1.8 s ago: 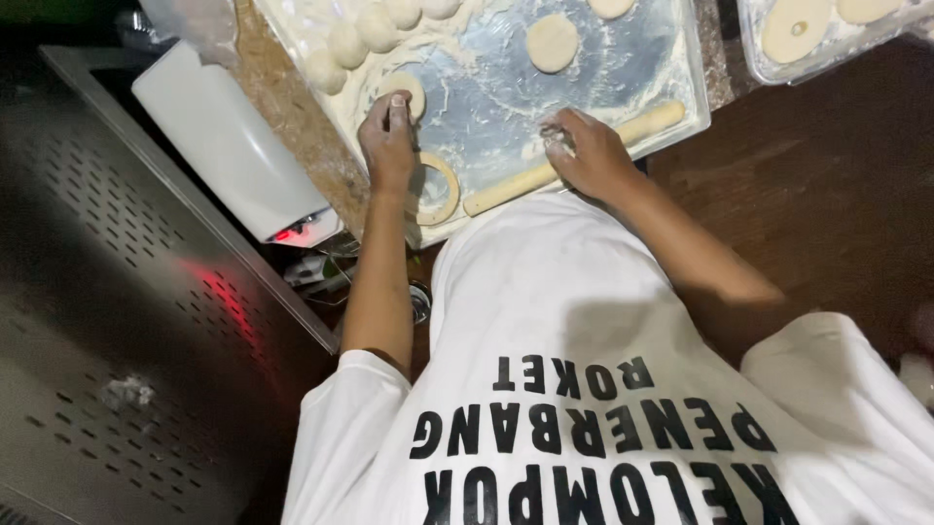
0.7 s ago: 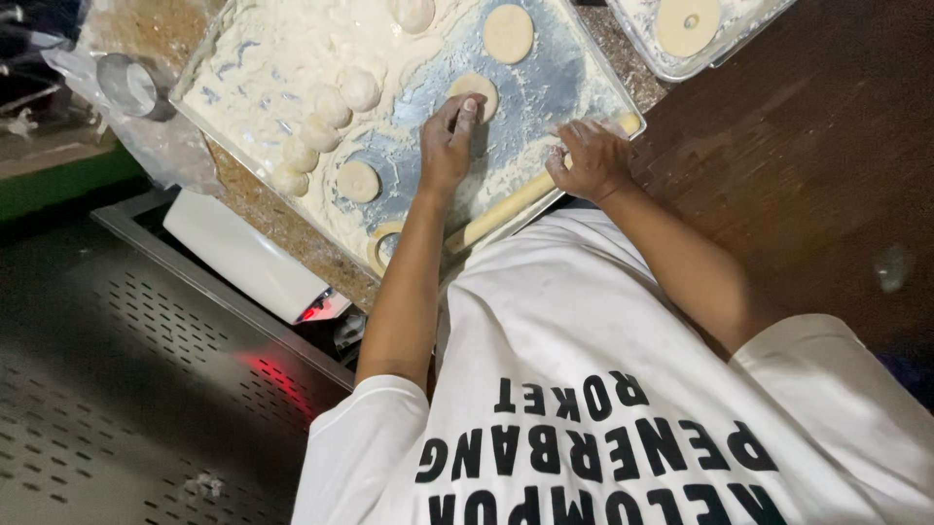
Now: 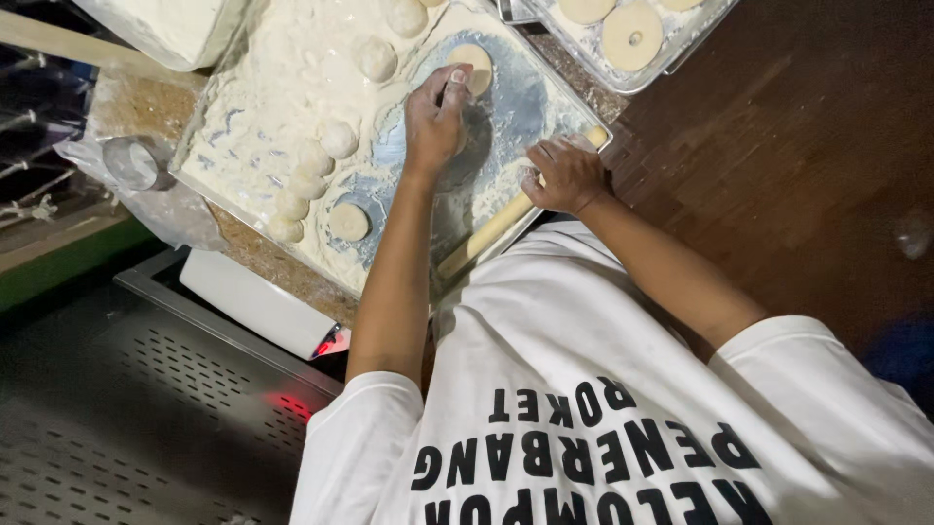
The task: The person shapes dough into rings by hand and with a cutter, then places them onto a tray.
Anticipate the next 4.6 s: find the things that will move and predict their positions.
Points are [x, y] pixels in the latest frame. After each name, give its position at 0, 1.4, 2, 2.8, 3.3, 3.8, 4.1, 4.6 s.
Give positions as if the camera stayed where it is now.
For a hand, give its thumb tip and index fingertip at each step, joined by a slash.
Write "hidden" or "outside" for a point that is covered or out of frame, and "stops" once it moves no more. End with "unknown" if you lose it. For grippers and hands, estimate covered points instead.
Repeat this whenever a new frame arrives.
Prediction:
round dough piece: [349, 222] [349, 222] [349, 222] [350, 220] [360, 237] [361, 239] [375, 224] [382, 227]
round dough piece: [443, 135] [443, 135] [443, 135] [443, 135] [453, 148] [455, 144] [467, 148] [450, 161]
left hand: [459, 80]/[471, 73] [336, 237]/[344, 227] [343, 233]/[350, 223] [354, 234]/[338, 216] [368, 238]/[352, 246] [368, 245]/[343, 219] [383, 235]/[362, 209] [375, 238]/[371, 220]
right hand: [532, 175]/[529, 157] [526, 174]/[538, 167] [531, 171]/[540, 165] [505, 162]/[502, 146] [464, 150]/[447, 123] [459, 150]/[447, 122] [470, 155]/[458, 135] [451, 161]/[436, 134]

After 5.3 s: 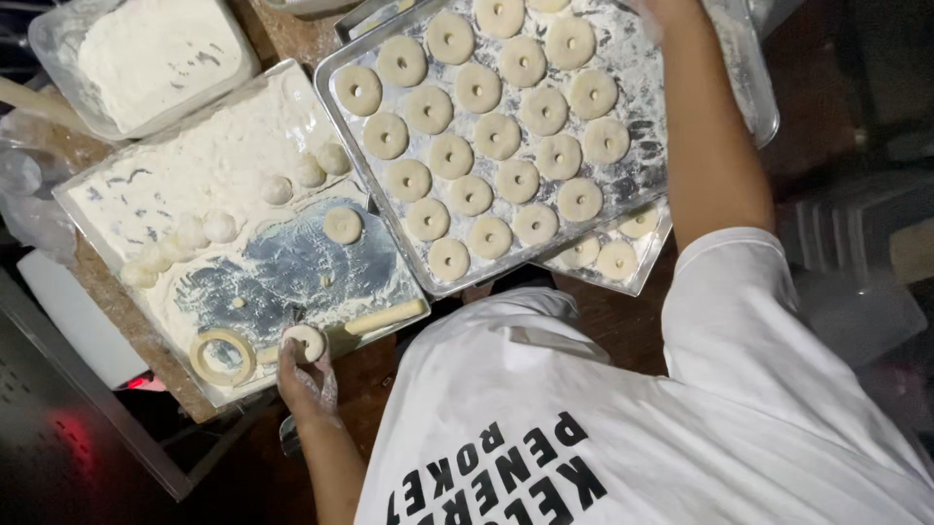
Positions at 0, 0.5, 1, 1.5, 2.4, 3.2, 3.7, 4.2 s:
round dough piece: [302, 344] [318, 329] [333, 301] [324, 336] [341, 310] [335, 326] [337, 318] [338, 345]
round dough piece: [476, 231] [630, 179] [626, 192] [617, 197] stops
left hand: [285, 346]/[289, 340] [305, 326]/[305, 321] [323, 297]/[321, 286] [311, 335]/[309, 325] [330, 307]/[327, 294] [326, 324]/[317, 322] [326, 317]/[323, 308] [326, 343]/[325, 334]
right hand: [596, 9]/outside [629, 180]/[643, 157] [608, 198]/[628, 162] [603, 190]/[616, 141] [597, 180]/[610, 126] [573, 125]/[581, 80] unknown

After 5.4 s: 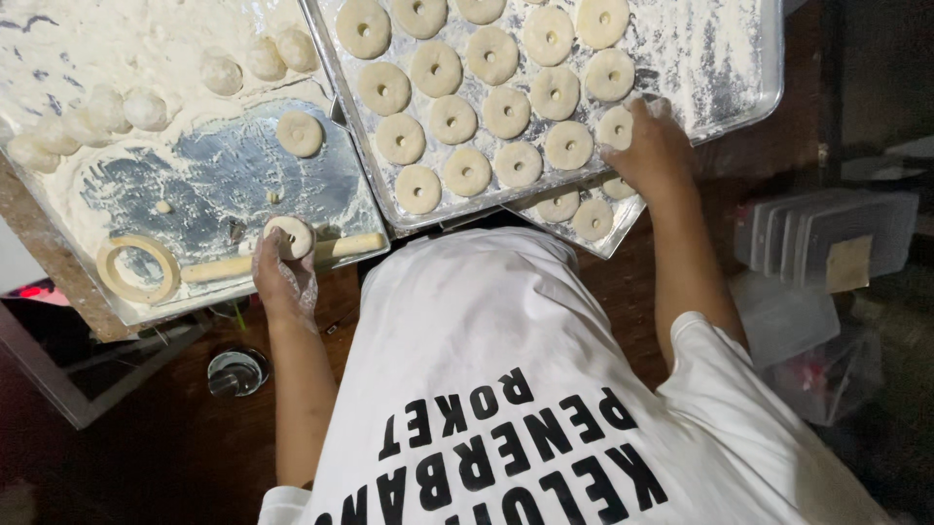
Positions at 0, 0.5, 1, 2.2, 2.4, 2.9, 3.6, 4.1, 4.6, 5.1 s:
round dough piece: [287, 238] [310, 208] [557, 103] outside outside outside stops
round dough piece: [299, 133] [299, 133] [299, 133] [299, 133] [299, 133] [311, 131] [168, 192] [106, 217] [115, 230] [116, 210]
tiny dough cutout: [273, 197] [273, 197] [273, 197] [273, 197] [273, 197] [273, 197] [273, 197] [187, 182] hidden hidden
left hand: [276, 232]/[266, 229] [305, 198]/[302, 184] [397, 117]/[415, 88] [301, 187]/[319, 167] [285, 202]/[296, 182] [317, 145]/[300, 114] [170, 197]/[155, 161] [91, 223]/[99, 197] [99, 232]/[103, 211] [101, 216]/[101, 194]
right hand: [600, 154]/[634, 109] [607, 144]/[641, 97] [588, 65]/[541, 52] outside outside [469, 69]/[475, 14] [278, 195]/[265, 160] [202, 196]/[202, 189] [179, 216]/[177, 210] outside

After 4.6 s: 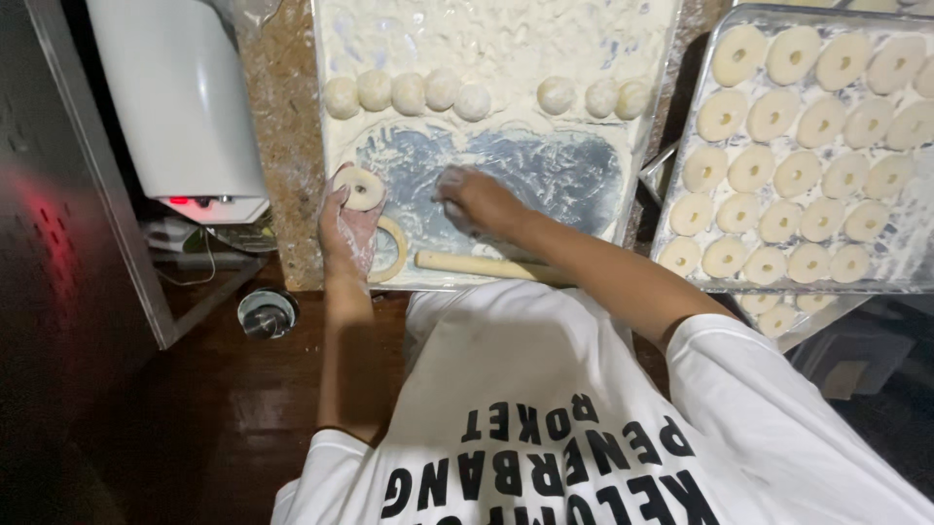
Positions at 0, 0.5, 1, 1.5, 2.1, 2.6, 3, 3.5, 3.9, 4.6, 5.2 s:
round dough piece: [359, 188] [393, 178] [454, 198] [842, 202] [923, 142] outside outside stops
dough ball: [555, 96] [555, 96] [555, 96] [555, 96] [555, 96] [555, 96] [554, 109] [549, 98] [485, 66] hidden hidden
dough ball: [601, 98] [601, 98] [601, 98] [601, 98] [601, 98] [601, 98] [601, 98] [594, 78] [565, 88] [522, 71] hidden
left hand: [348, 187]/[344, 163] [381, 182]/[376, 155] [448, 199]/[444, 171] [757, 193]/[758, 162] [693, 227]/[681, 202] [640, 228]/[623, 202] [560, 126]/[554, 82] [556, 108]/[554, 71] [495, 67]/[492, 44] [463, 31]/[479, 19] [482, 190]/[486, 168]
right hand: [446, 203]/[443, 196] outside [794, 11]/outside [894, 204]/[876, 178] [906, 150]/outside [933, 138]/outside [657, 147]/[663, 121] [588, 96]/[602, 56] [554, 109]/[567, 77] [530, 94]/[516, 59] [531, 181]/[531, 149]

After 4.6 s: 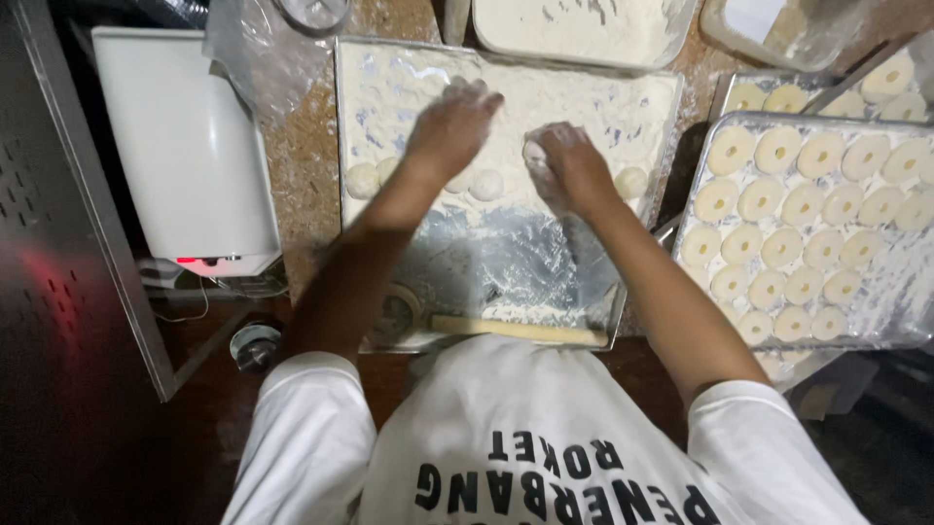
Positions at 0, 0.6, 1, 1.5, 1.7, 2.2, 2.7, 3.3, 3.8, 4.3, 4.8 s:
dough ball: [536, 152] hidden hidden hidden hidden hidden [542, 253] [542, 253] [529, 256] [516, 260] [503, 265]
dough ball: [630, 182] [630, 182] [619, 184] [545, 107] [485, 114] [505, 151] [541, 196] [586, 251] [567, 272] [558, 262] [542, 262]
left hand: [481, 117]/[494, 103] [497, 262]/[500, 241] [557, 259]/[570, 233] [543, 259]/[565, 236] [552, 267]/[564, 262] [553, 271]/[562, 251] [472, 267]/[479, 236] [459, 286]/[460, 239] [486, 272]/[495, 246] [488, 278]/[505, 248] [494, 273]/[514, 247]
right hand: [542, 171]/[530, 141] [542, 249]/[542, 219] [616, 206]/[632, 172] [531, 107]/[570, 70] [492, 128]/[482, 115] [511, 164]/[509, 140] [564, 269]/[563, 251] [515, 273]/[515, 246] [565, 279]/[573, 248] [554, 281]/[558, 251] [546, 279]/[542, 252]

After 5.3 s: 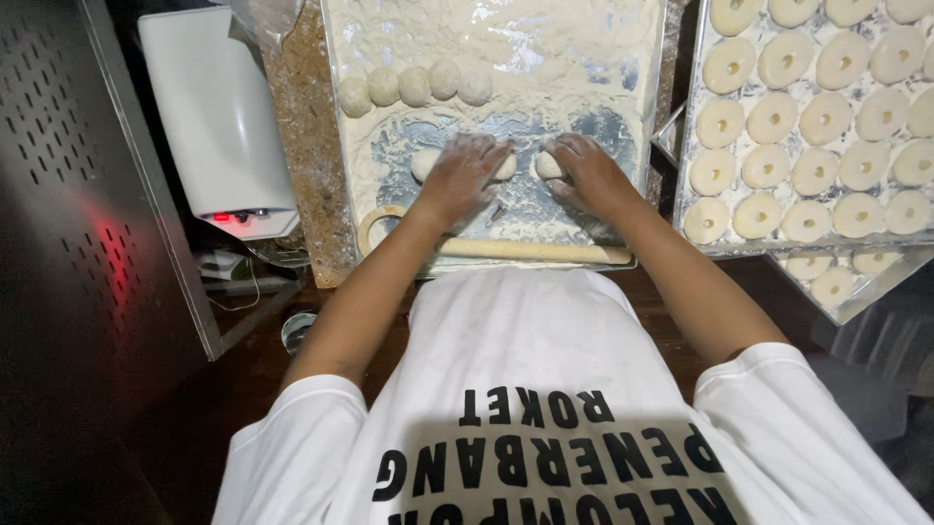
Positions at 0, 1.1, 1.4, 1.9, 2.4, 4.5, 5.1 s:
wooden rolling pin: [533, 251] [533, 251] [533, 251] [524, 252] [517, 230] hidden [529, 112]
dough ball: [425, 165] [425, 165] [425, 165] [452, 168] [453, 170] hidden [463, 146]
left hand: [492, 185]/[509, 145] [458, 192]/[467, 142] [496, 175]/[513, 147] [443, 185]/[456, 147] [457, 205]/[449, 164] unknown
right hand: [557, 186]/[548, 149] [575, 193]/[580, 138] [577, 204]/[587, 158] [586, 264]/[589, 239] [591, 236]/[594, 213] unknown

